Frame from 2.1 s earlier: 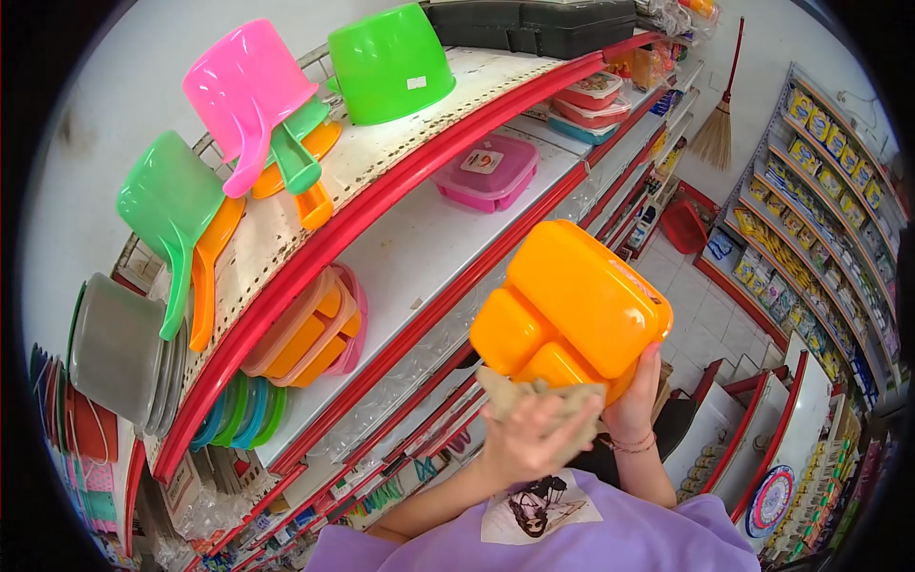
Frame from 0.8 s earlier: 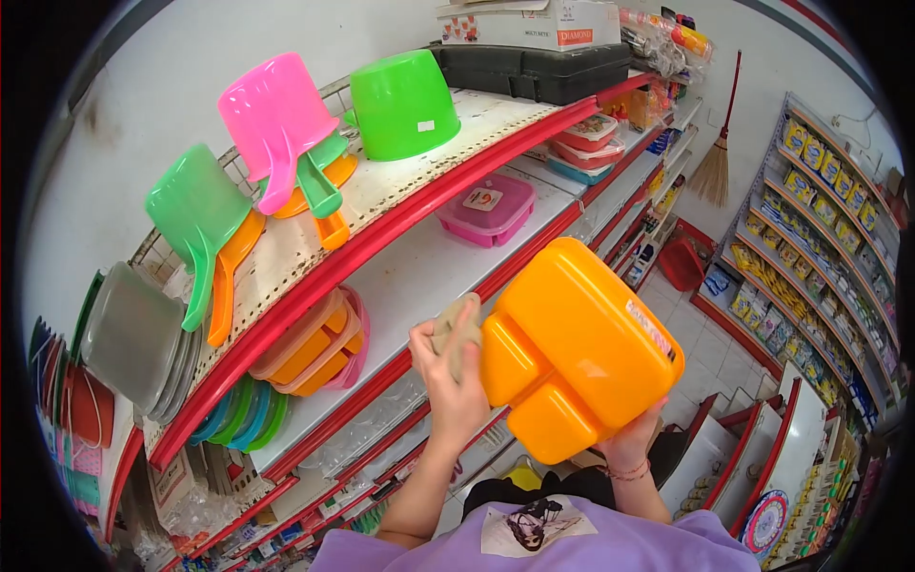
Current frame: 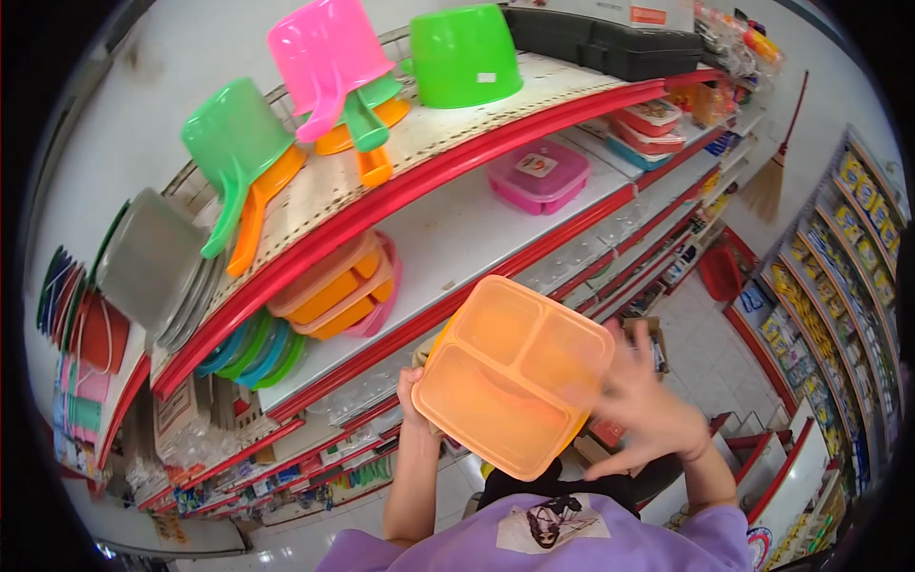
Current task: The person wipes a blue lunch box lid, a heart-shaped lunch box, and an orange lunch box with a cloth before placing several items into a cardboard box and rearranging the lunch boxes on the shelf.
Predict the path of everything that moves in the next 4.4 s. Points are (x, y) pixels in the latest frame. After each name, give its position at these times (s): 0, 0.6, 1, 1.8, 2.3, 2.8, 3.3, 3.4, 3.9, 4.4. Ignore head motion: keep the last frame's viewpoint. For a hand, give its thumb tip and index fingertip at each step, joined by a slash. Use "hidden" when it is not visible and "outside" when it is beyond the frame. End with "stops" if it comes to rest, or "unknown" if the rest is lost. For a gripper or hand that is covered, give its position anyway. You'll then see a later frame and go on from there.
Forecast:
orange divided lunch box: (512, 375) (590, 364) (559, 280) (473, 239) (462, 238) stops
beige cloth: (425, 357) (452, 382) (574, 473) (443, 411) (429, 413) (406, 412) (215, 229) (191, 179) (267, 126) (265, 202)
left hand: (416, 370)/(453, 344) (439, 370)/(441, 346) (573, 491)/(574, 457) (449, 427)/(440, 394) (433, 428)/(427, 395) (398, 417)/(398, 384) (235, 252)/(193, 198) (203, 197)/(172, 139) (277, 131)/(251, 114) (379, 316)/(359, 281)
right hand: (593, 467)/(571, 384) (633, 398)/(628, 364) (606, 292)/(616, 251) (516, 256)/(547, 218) outside/(395, 543) (466, 370)/(462, 367) (517, 452)/(515, 434) (540, 473)/(551, 456) (557, 474)/(568, 474) outside

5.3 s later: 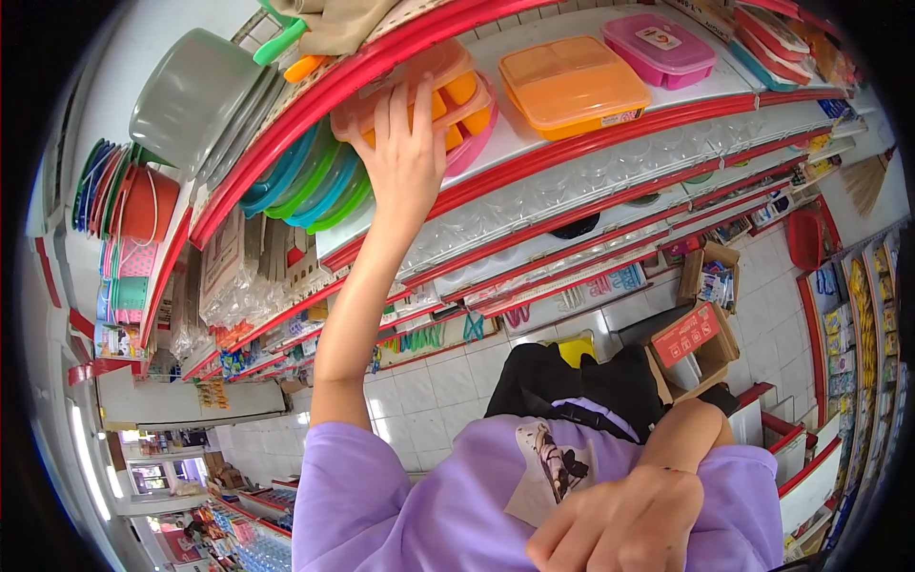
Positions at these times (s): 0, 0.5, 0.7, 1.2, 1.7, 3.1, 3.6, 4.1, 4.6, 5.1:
orange lunch box with label: (407, 94) (407, 90) (403, 97) (464, 96) (591, 48) (577, 38) (592, 67) stops
orange lunch box with label: (460, 124) (460, 124) (460, 124) (460, 124) (460, 124) (426, 105) (576, 48) (583, 47) (570, 55) (570, 55)
pink heart-shaped lunch box: (473, 146) (473, 146) (473, 146) (473, 146) (473, 146) (473, 146) (473, 146) (473, 146) (433, 118) (428, 145)
left hand: (441, 128)/(431, 78) (420, 120)/(408, 91) (421, 127)/(410, 98) (485, 179)/(482, 142) (611, 133)/(615, 96) (427, 146)/(408, 110) (559, 76)/(550, 32) (583, 76)/(570, 30) (468, 171)/(449, 134) (452, 228)/(441, 195)
right hand: outside outside outside outside (801, 441)/(828, 334) (608, 116)/(650, 57) (601, 121)/(648, 65) (599, 122)/(641, 71) (599, 121)/(631, 76) (601, 122)/(628, 84)

